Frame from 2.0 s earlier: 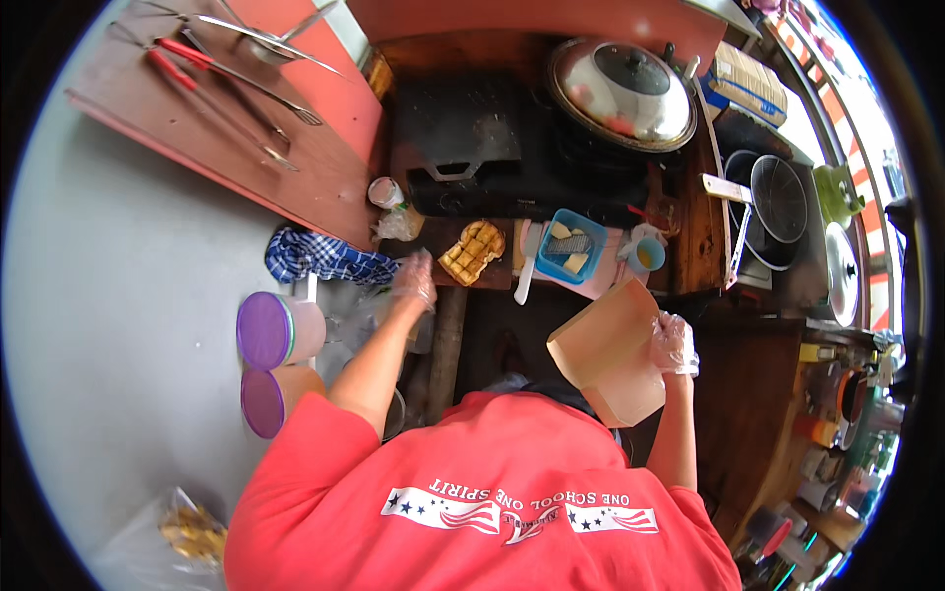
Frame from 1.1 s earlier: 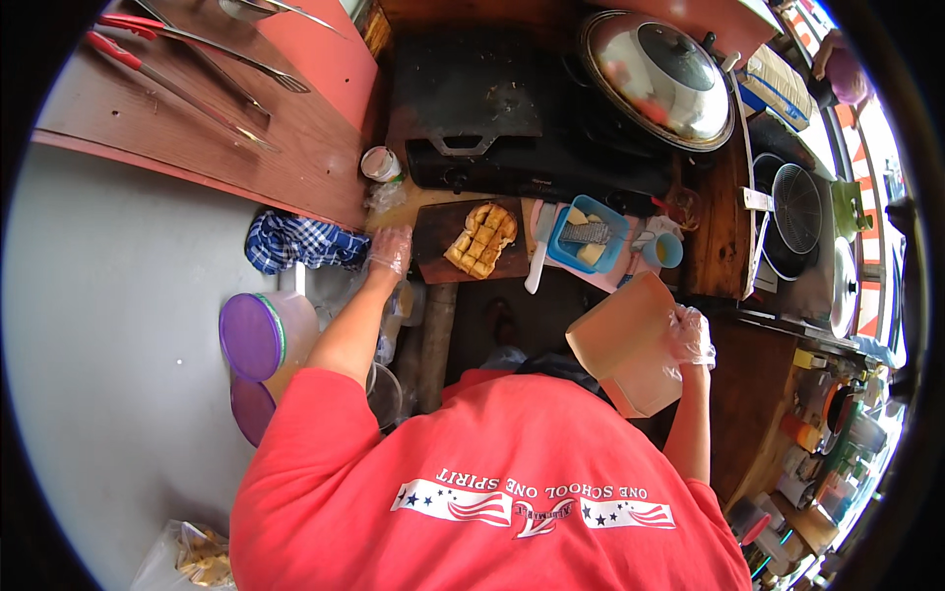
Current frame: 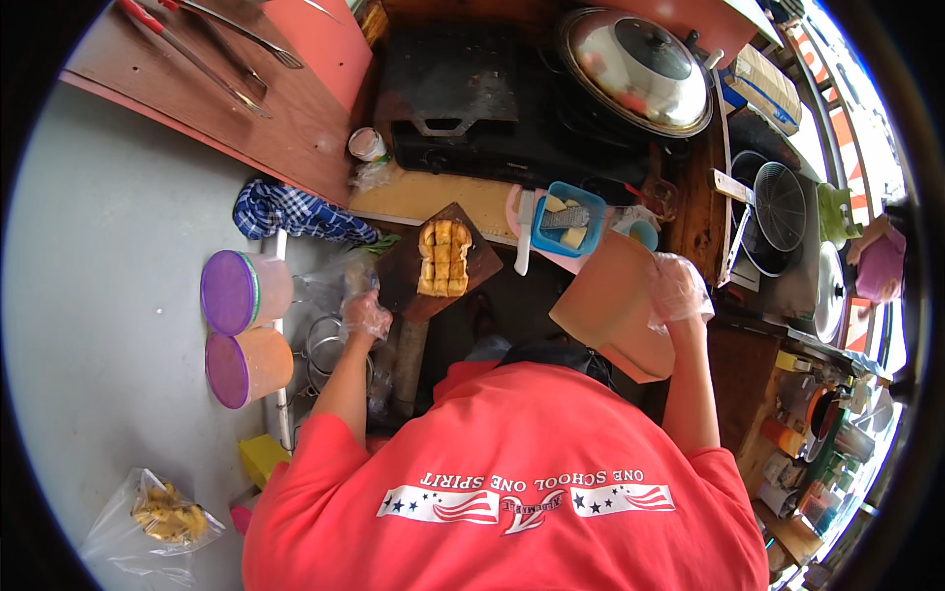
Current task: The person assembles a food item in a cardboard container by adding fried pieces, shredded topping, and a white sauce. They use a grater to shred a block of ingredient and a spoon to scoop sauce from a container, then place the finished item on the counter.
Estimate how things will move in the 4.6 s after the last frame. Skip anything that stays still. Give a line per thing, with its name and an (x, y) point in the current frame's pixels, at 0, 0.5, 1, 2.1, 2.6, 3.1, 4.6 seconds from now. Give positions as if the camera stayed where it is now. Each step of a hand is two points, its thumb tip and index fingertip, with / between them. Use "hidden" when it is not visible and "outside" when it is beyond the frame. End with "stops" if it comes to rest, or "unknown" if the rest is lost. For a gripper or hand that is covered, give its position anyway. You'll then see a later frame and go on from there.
brown cardboard takeaway box: (614, 304) (472, 233) (492, 245) (436, 213) (436, 213) (436, 213) (464, 241)
dark wooden cutting board: (437, 263) (399, 291) (442, 252) (438, 255) (416, 262) (375, 300) (417, 223)
toasted bread cut into squares: (444, 257) (404, 282) (450, 242) (435, 234) (432, 219) (443, 218) (457, 195)
left hand: (383, 311)/(376, 304) (352, 358)/(337, 339) (386, 299)/(381, 288) (392, 300)/(385, 286) (368, 319)/(357, 304) (343, 365)/(328, 361) (391, 226)/(395, 209)
right hand: (649, 263)/(653, 271) (497, 200)/(500, 201) (512, 219)/(517, 217) (452, 275)/(411, 256) (439, 259)/(410, 238) (454, 240)/(429, 223) (515, 240)/(520, 237)

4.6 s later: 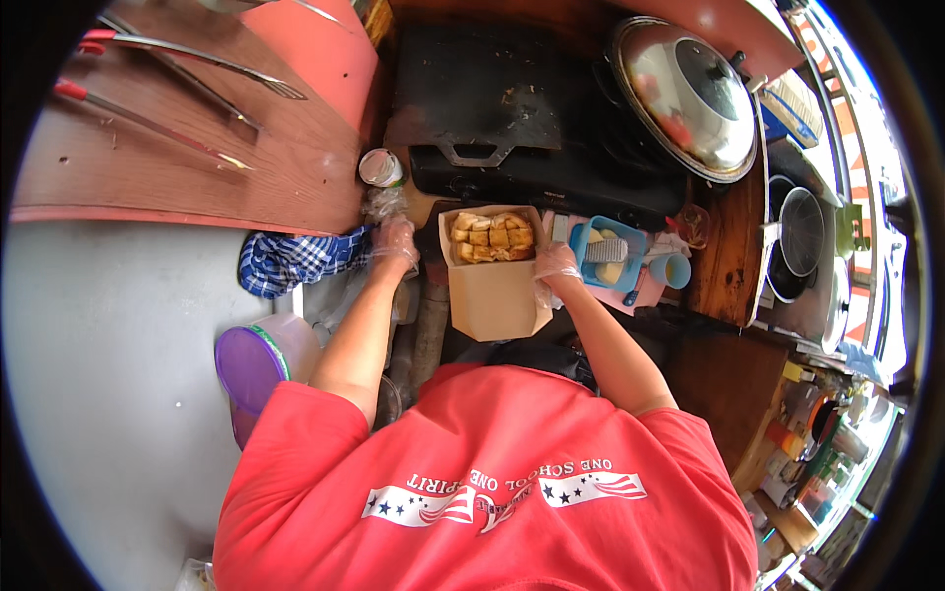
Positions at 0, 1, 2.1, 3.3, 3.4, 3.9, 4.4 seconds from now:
small metal hand grater: (605, 251) (605, 251) (610, 301) (638, 275) (603, 259) (501, 228) (507, 231)
small piece of cheese: (595, 236) (595, 236) (595, 236) (597, 242) (588, 244) (498, 228) (498, 211)
left hand: (408, 249)/(411, 230) (540, 251)/(547, 236) (580, 240)/(595, 227) (595, 247)/(588, 235) (585, 250)/(581, 240) (501, 233)/(503, 222) (503, 212)/(499, 203)
right hand: (540, 259)/(543, 254) (651, 251)/(651, 231) (631, 345)/(634, 340) (628, 316)/(622, 313) (591, 306)/(589, 295) (498, 278)/(495, 277) (502, 278)/(500, 275)

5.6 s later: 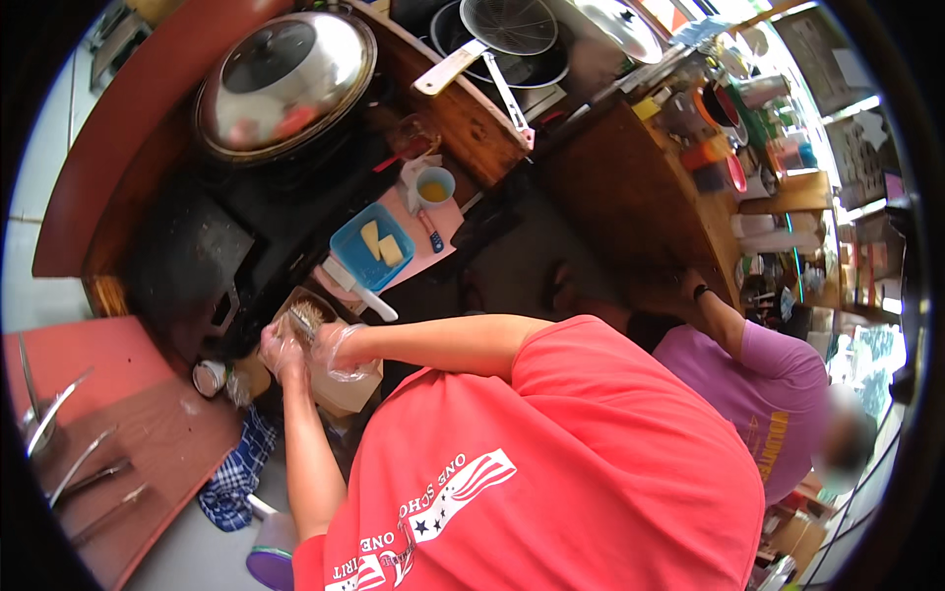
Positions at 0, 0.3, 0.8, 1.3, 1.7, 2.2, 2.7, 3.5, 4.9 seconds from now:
small metal hand grater: (303, 325) (299, 337) (303, 334) (301, 339) (299, 341) (298, 342) (300, 345) (288, 347) (282, 348)
small piece of cheese: hidden hidden (285, 329) (297, 352) (288, 342) (285, 338) hidden hidden hidden
left hand: (286, 318)/(282, 323) (298, 335)/(292, 340) (289, 323)/(279, 328) (308, 343)/(302, 347) (291, 331)/(284, 340) (287, 329)/(284, 339) (293, 355)/(287, 351) (299, 358)/(295, 349) (295, 354)/(293, 355)
right hand: (340, 361)/(337, 356) (331, 366)/(321, 363) (346, 359)/(334, 363) (339, 375)/(334, 373) (334, 373)/(333, 371) (328, 375)/(330, 378) (327, 375)/(334, 376) (314, 381)/(319, 377) (313, 383)/(315, 378)

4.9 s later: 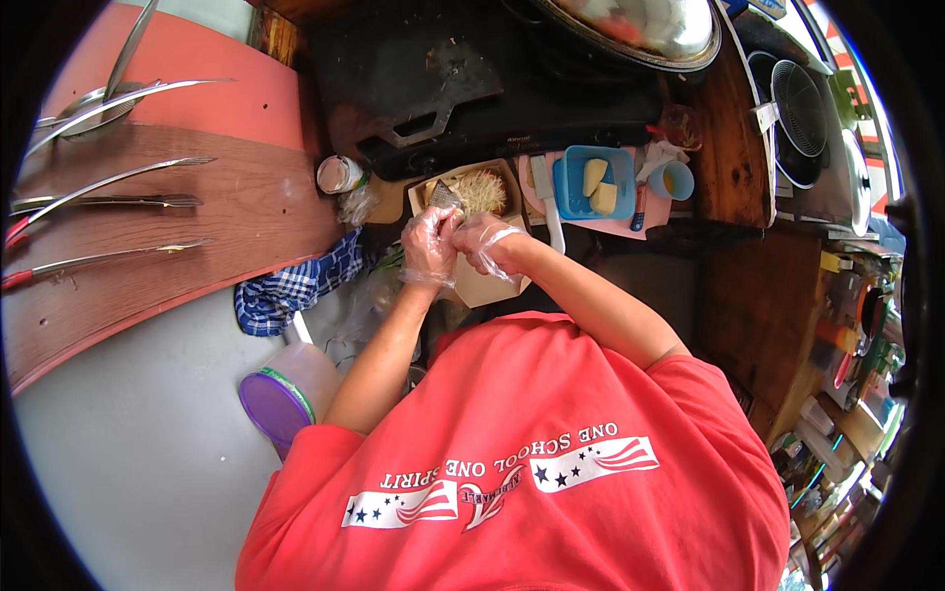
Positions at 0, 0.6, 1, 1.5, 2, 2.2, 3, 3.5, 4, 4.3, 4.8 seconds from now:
small metal hand grater: (446, 201) (448, 204) (445, 205) (445, 214) (461, 214) (464, 213) (457, 216) (453, 217) (459, 207) (464, 201) (438, 202)
wedge-shaped piece of cheese: (594, 176) (594, 176) (594, 176) (594, 176) (594, 176) (594, 176) hidden hidden (533, 162) (450, 208) (436, 220)
left hand: (456, 215)/(451, 215) (443, 200)/(437, 203) (435, 204)/(419, 207) (437, 192)/(434, 195) (430, 191)/(419, 198) (442, 190)/(431, 187) (586, 177)/(582, 163) (583, 176)/(574, 164) (526, 150)/(508, 124) (448, 212)/(435, 209) (440, 214)/(433, 210)
right hand: (452, 252)/(456, 250) (452, 254)/(453, 249) (446, 256)/(452, 257) (452, 261)/(456, 260) (472, 255)/(474, 250) (472, 259)/(475, 258) (457, 232)/(451, 242) (457, 240)/(443, 245) (468, 256)/(462, 249) (473, 251)/(465, 242) (457, 265)/(454, 243)

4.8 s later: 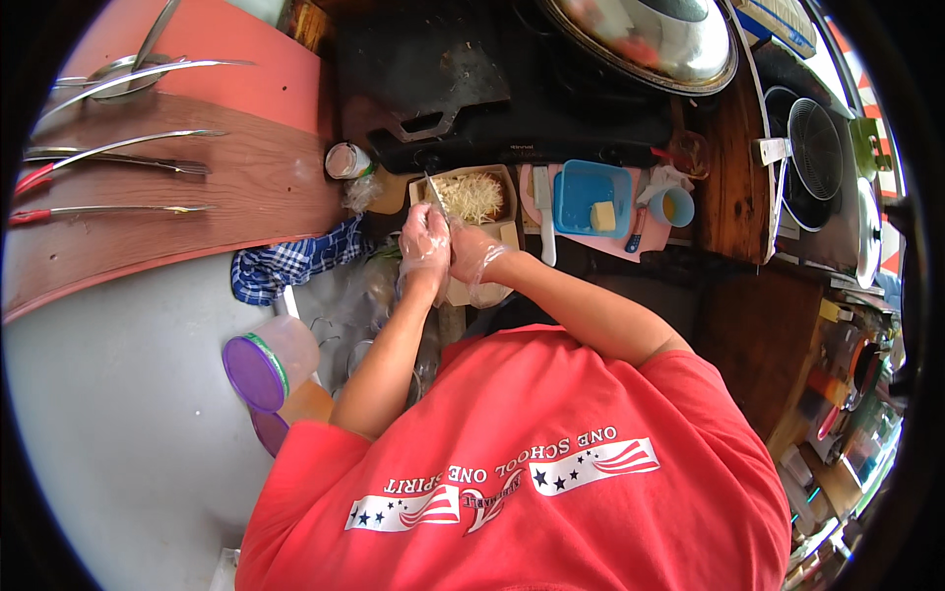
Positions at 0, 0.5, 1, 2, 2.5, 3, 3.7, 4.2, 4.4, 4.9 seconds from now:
small metal hand grater: (437, 199) (438, 194) (440, 201) (473, 196) (481, 193) (487, 206) (501, 208) (512, 210) (485, 212) (493, 218)
wedge-shaped piece of cheese: (431, 216) (423, 192) (424, 188) (399, 196) (440, 214) (471, 181) (543, 186) (586, 192) stops
left hand: (436, 211)/(431, 206) (424, 187)/(413, 181) (422, 179)/(407, 172) (392, 181)/(380, 182) (436, 197)/(425, 189) (458, 165)/(463, 146) (580, 183)/(570, 161) (488, 230)/(519, 205) (462, 231)/(478, 189) (462, 240)/(469, 197)
right hand: (447, 263)/(447, 241) (459, 258)/(463, 250) (455, 265)/(464, 265) (490, 259)/(490, 256) (482, 246)/(496, 233) (503, 243)/(501, 228) (517, 259)/(509, 240) (522, 231)/(517, 224) (519, 221)/(514, 205) (509, 228)/(520, 226)

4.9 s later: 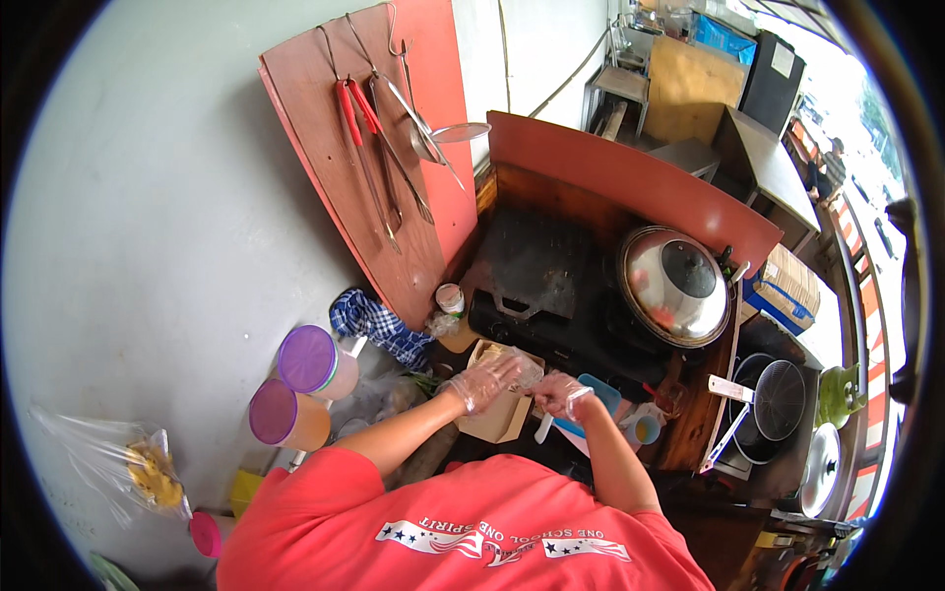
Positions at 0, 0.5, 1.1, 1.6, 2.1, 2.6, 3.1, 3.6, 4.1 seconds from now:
small metal hand grater: (524, 383) (506, 356) (432, 115) (432, 131) stops
left hand: (494, 389)/(515, 365) (495, 353)/(505, 349) (439, 116)/(436, 128) (521, 336)/(519, 320) (491, 404)/(493, 404) (589, 454)/(613, 398) (583, 445)/(600, 426) (612, 437)/(617, 432) (566, 429)/(564, 410)
right hand: (529, 396)/(536, 399) (560, 372)/(523, 386) (571, 391)/(537, 395) (581, 384)/(536, 378) (619, 425)/(583, 412) (618, 401)/(608, 399) (660, 429)/(650, 429) (643, 451)/(640, 439) (667, 390)/(669, 382)

